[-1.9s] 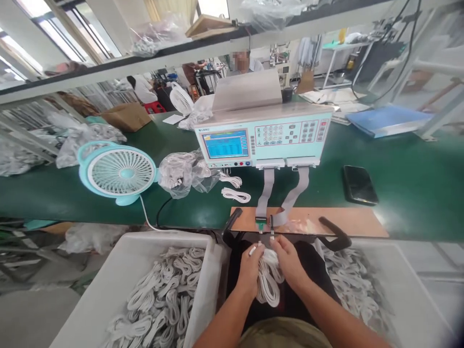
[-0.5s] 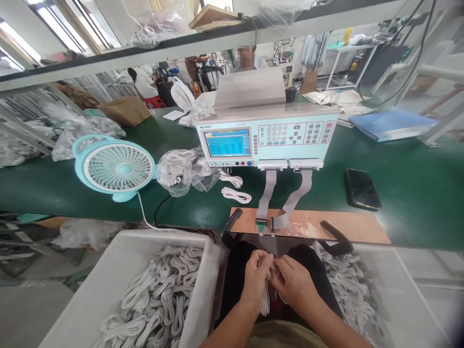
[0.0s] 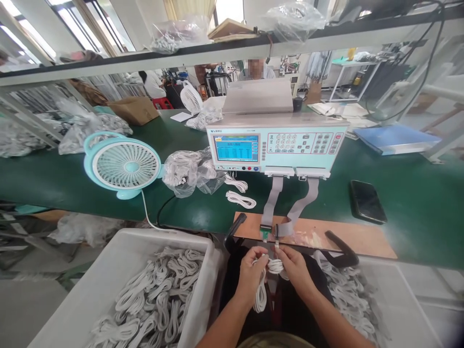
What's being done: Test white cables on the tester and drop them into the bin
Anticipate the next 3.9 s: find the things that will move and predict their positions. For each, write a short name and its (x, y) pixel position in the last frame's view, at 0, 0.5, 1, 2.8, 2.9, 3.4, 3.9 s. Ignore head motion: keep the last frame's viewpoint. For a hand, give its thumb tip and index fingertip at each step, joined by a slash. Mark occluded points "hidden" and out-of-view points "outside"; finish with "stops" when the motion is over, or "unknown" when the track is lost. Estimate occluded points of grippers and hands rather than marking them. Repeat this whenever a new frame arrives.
coiled white cable: (278, 268) (277, 267) (281, 268) (279, 269) (284, 291) hidden hidden
coiled white cable: (260, 292) (254, 289) (251, 279) (268, 290) (269, 299) (279, 302) (287, 281)
left hand: (267, 254)/(265, 254) (266, 257)/(267, 255) (268, 250)/(268, 263) (271, 249)/(274, 258) (271, 257)/(274, 261) (282, 285)/(282, 264) (283, 274)/(279, 269)
right hand: (276, 247)/(274, 255) (275, 248)/(272, 253) (276, 247)/(272, 250) (273, 251)/(274, 257) (285, 260)/(284, 270) (293, 292)/(288, 293) (281, 263)/(280, 263)

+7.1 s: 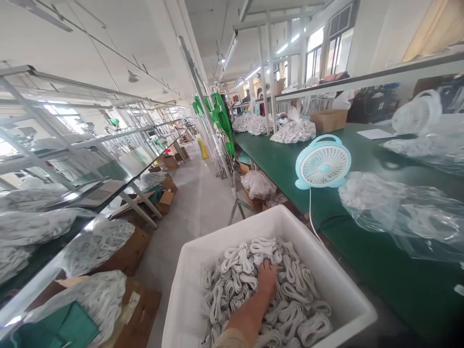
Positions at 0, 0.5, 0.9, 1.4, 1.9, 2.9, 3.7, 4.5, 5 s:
coiled white cable: (265, 250) (269, 253) (334, 329) outside hidden hidden hidden outside hidden
coiled white cable: hidden (258, 278) (311, 343) outside outside outside outside outside outside
left hand: (283, 272)/(283, 273) (264, 249)/(262, 247) unknown

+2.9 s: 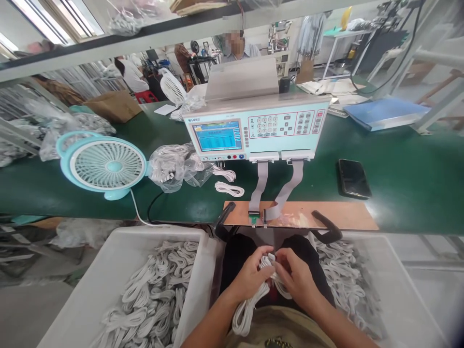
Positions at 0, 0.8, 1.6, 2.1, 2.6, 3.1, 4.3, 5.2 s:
coiled white cable: (274, 273) (268, 260) (265, 250) (264, 250) (263, 250) (262, 248) hidden hidden
coiled white cable: (245, 312) (244, 296) (244, 283) (239, 277) (248, 277) (246, 264) (262, 286) (269, 267)
left hand: (275, 269)/(274, 252) (266, 249)/(264, 250) (260, 239)/(260, 239) (255, 234)/(258, 243) (255, 229)/(257, 239) (256, 225)/(255, 237) (261, 236)/(266, 247) (261, 245)/(264, 251)
right hand: (277, 262)/(276, 266) (271, 241)/(270, 245) (263, 233)/(266, 240) (262, 230)/(263, 235) (262, 231)/(264, 236) (262, 232)/(261, 234) (313, 266)/(318, 260) (283, 276)/(277, 266)

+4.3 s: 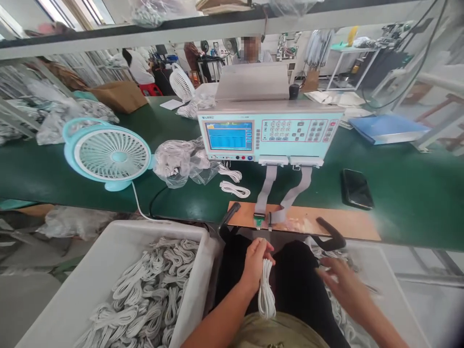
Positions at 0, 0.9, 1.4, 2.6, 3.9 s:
coiled white cable: (266, 289) (275, 270) (263, 278) (268, 252) (267, 252)
left hand: (267, 239)/(271, 250) (267, 248)/(269, 254) (264, 248)/(264, 257) (261, 232)/(260, 246) (258, 231)/(265, 234)
right hand: (317, 272)/(321, 266) (290, 280)/(283, 270) (273, 263)/(270, 273) (270, 233)/(269, 240) (269, 235)/(268, 238)

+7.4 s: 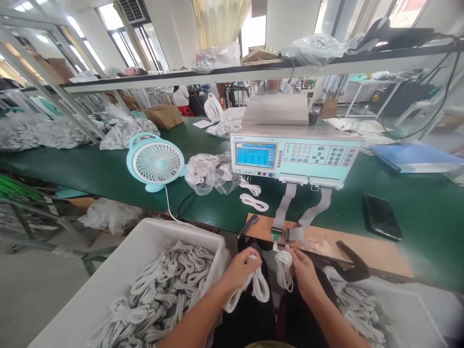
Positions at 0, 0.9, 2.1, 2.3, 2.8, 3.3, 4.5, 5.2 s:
coiled white cable: (260, 282) (308, 297) (289, 323) (296, 294) (289, 274) (290, 271) (290, 271) (320, 295)
coiled white cable: (236, 295) (277, 313) (275, 329) (276, 303) (269, 288) hidden (268, 274) (279, 294)
left hand: (259, 258)/(257, 259) (304, 280)/(308, 280) (293, 281)/(289, 288) (292, 271)/(290, 277) (285, 257)/(285, 260) (281, 252)/(282, 264) (282, 241)/(280, 256) (285, 253)/(288, 262)
right hand: (287, 248)/(283, 253) (317, 305)/(312, 294) (292, 314)/(292, 318) (295, 273)/(297, 284) (288, 254)/(286, 260) (288, 251)/(286, 258) (287, 249)/(283, 249) (316, 268)/(320, 281)

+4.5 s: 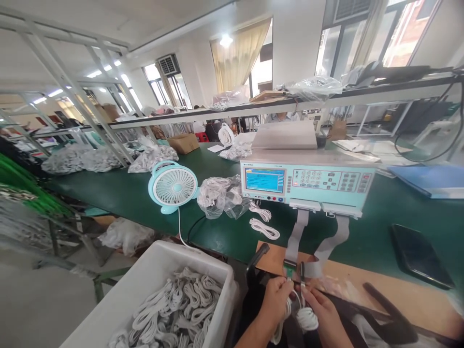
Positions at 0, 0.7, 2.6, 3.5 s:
coiled white cable: (307, 319) outside hidden hidden
coiled white cable: (281, 321) outside hidden (306, 314)
left hand: (296, 278)/(294, 296) (300, 294)/(305, 307) (313, 303)/(316, 304) (296, 293)/(296, 304)
right hand: (301, 289)/(297, 288) (339, 319)/(347, 339) (310, 299)/(309, 303) (303, 289)/(303, 299)

